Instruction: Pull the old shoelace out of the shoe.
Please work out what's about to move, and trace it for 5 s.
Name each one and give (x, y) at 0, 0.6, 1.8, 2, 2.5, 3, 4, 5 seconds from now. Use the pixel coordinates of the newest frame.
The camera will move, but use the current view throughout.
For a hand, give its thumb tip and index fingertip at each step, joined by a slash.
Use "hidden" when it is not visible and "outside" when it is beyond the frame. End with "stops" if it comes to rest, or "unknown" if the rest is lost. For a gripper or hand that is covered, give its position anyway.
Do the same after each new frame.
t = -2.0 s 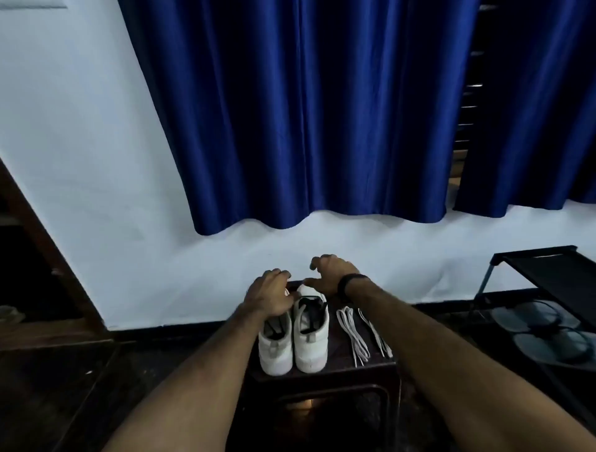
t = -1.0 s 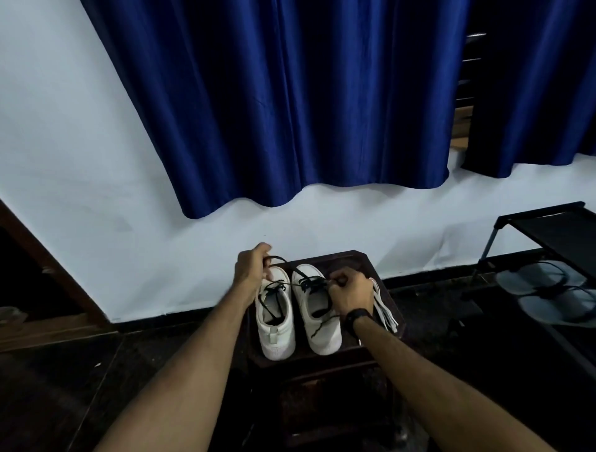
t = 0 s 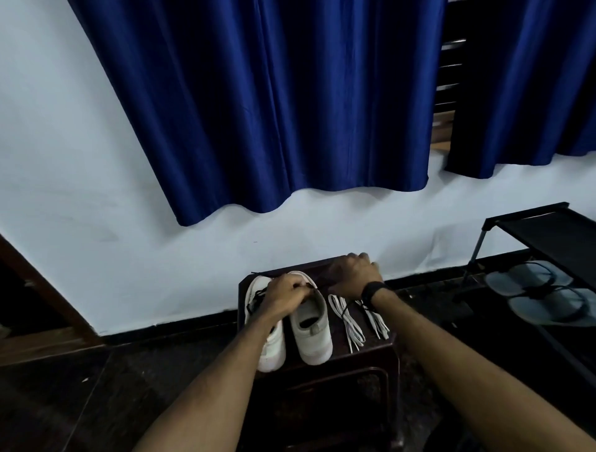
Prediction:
black shoelace: (319, 287) (298, 287) (273, 291) (304, 289) (302, 289) (288, 292) (292, 297) (301, 287)
left hand: (311, 293)/(306, 299) (290, 277)/(288, 283) (229, 263)/(223, 255) (304, 293)/(309, 281) (284, 284)/(290, 290) (271, 280)/(268, 271) (284, 304)/(284, 302) (285, 314)/(282, 312)
right hand: (331, 284)/(331, 274) (320, 295)/(317, 288) (311, 293)/(312, 292) (310, 294)/(312, 293) (312, 294)/(312, 290) (309, 305)/(299, 294) (300, 297)/(300, 297) (319, 274)/(320, 270)

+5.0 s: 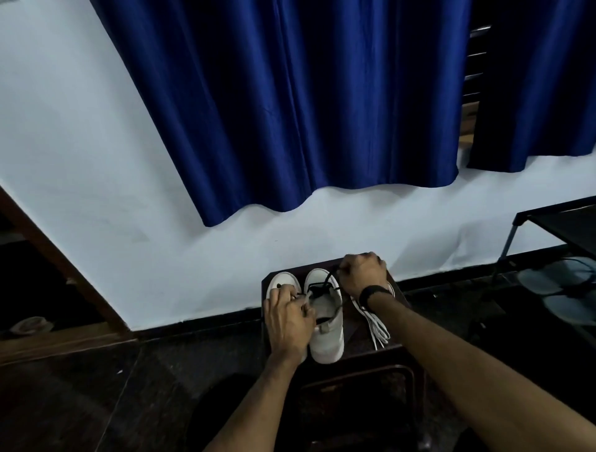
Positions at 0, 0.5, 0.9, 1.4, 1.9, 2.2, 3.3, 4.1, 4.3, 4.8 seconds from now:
black shoelace: (324, 283) (320, 278) (314, 294) (345, 251) (324, 286) (320, 282) (293, 256) (306, 265) (264, 293) (310, 286)
left hand: (309, 310)/(305, 308) (309, 310)/(302, 296) (306, 312)/(304, 303) (304, 313)/(303, 298) (314, 287)/(314, 288) (315, 280)/(316, 282) (271, 237)/(277, 244) (278, 253)/(286, 249) (243, 251)/(248, 245) (304, 301)/(305, 297)
right hand: (341, 270)/(342, 267) (337, 270)/(338, 270) (316, 301)/(312, 290) (347, 250)/(348, 251) (324, 292)/(331, 285) (330, 288)/(331, 276) (332, 295)/(326, 282) (332, 291)/(329, 283) (333, 291)/(328, 281) (318, 287)/(318, 285)

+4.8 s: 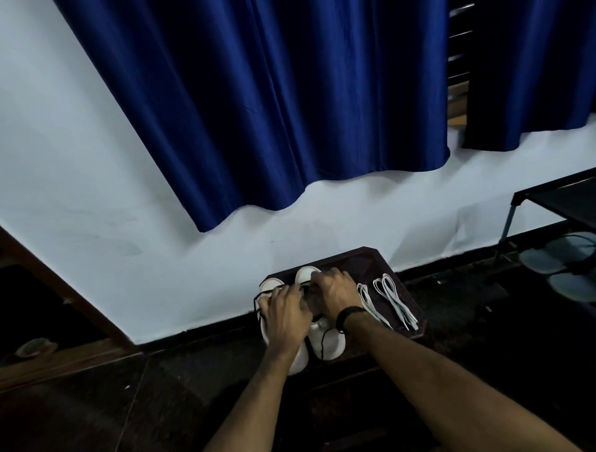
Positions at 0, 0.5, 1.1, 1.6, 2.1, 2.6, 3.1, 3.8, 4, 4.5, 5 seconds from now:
black shoelace: (307, 287) (303, 293) (310, 281) (328, 265) (305, 286) (341, 249) (315, 281) (307, 271) (312, 282) (315, 280) (294, 255)
left hand: (302, 303)/(303, 299) (298, 306)/(301, 308) (300, 306)/(301, 306) (302, 307)/(301, 308) (300, 309)/(301, 311) (301, 311)/(301, 297) (307, 286)/(312, 288) (295, 262)/(301, 268) (308, 267)/(309, 281) (315, 285)/(315, 277) (267, 240)/(270, 235)
right hand: (316, 288)/(316, 285) (308, 295)/(302, 287) (319, 290)/(305, 272) (349, 257)/(343, 251) (316, 308)/(320, 302) (352, 247)/(349, 249) (322, 284)/(322, 279) (333, 288)/(333, 273) (330, 288)/(329, 285) (330, 293)/(330, 279) (334, 296)/(337, 267)

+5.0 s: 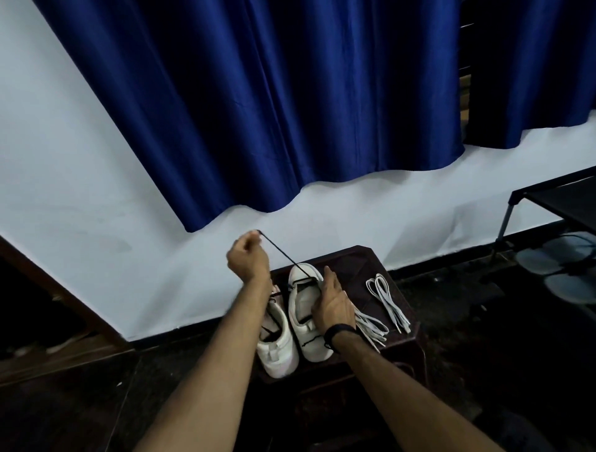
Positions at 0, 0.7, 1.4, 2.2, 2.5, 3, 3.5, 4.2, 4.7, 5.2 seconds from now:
black shoelace: (284, 254) (311, 280) (315, 286) (303, 280) (315, 274) (300, 275) (297, 286) (296, 287) (320, 256) (299, 283)
left hand: (256, 240)/(260, 234) (299, 275)/(302, 280) (312, 290)/(314, 287) (293, 287)/(293, 292) (289, 304)/(293, 307) (294, 309)/(292, 307) (290, 303)/(291, 303) (289, 302)/(291, 303) (292, 305)/(292, 305) (292, 309)/(292, 305)
right hand: (325, 297)/(328, 268) (325, 293)/(323, 286) (319, 292)/(323, 286) (307, 291)/(310, 295) (330, 259)/(331, 260) (311, 270)/(307, 269) (296, 287)/(296, 282) (296, 286)/(297, 284) (353, 242)/(343, 233) (303, 280)/(300, 278)

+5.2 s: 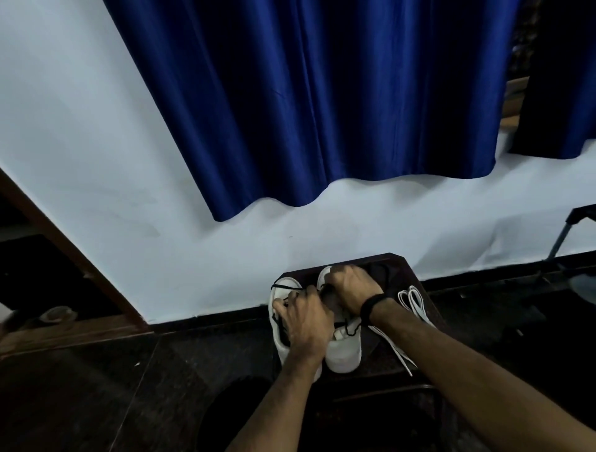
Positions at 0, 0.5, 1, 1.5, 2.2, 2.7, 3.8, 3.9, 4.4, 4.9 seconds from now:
black shoelace: (328, 288) (341, 286) (343, 287) (344, 284) (340, 270) (343, 287) (315, 263) (312, 265) (342, 286) (293, 273)
left hand: (319, 315)/(319, 311) (336, 294)/(336, 291) (340, 289)/(338, 283) (336, 284)/(336, 289) (332, 262)/(337, 266) (345, 291)/(338, 288) (279, 245)/(280, 241) (272, 250)/(272, 246) (337, 279)/(334, 285) (294, 235)/(301, 239)
right hand: (332, 285)/(328, 283) (341, 289)/(351, 268) (351, 296)/(352, 277) (353, 295)/(355, 284) (353, 299)/(353, 285) stops

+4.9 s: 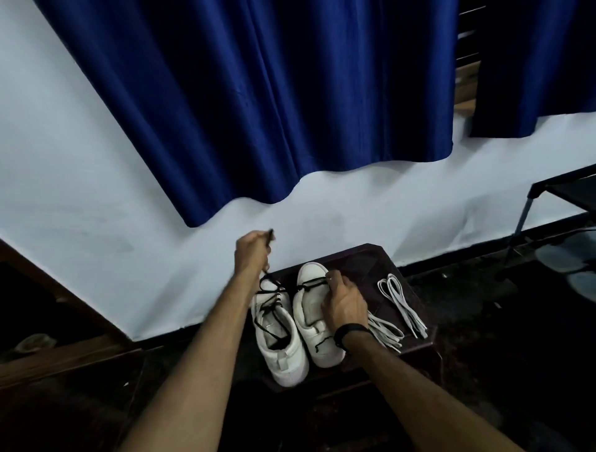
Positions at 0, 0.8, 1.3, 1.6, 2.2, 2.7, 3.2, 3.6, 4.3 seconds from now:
black shoelace: (270, 275) (311, 273) (318, 259) (312, 277) (321, 261) (328, 249) (305, 283) (330, 267) (349, 255)
left hand: (268, 237)/(275, 239) (297, 301)/(297, 297) (295, 304)/(295, 297) (299, 305)/(297, 295) (299, 305)/(298, 296) (300, 306)/(299, 296) (300, 309)/(297, 300) (301, 305)/(298, 297) (299, 311)/(296, 297)
right hand: (333, 294)/(329, 281) (321, 267)/(316, 257) (328, 243)/(328, 254) (314, 280)/(309, 270) (322, 260)/(317, 241) (353, 230)/(346, 227) (310, 276)/(307, 273) (344, 251)/(340, 239) (351, 240)/(351, 237)

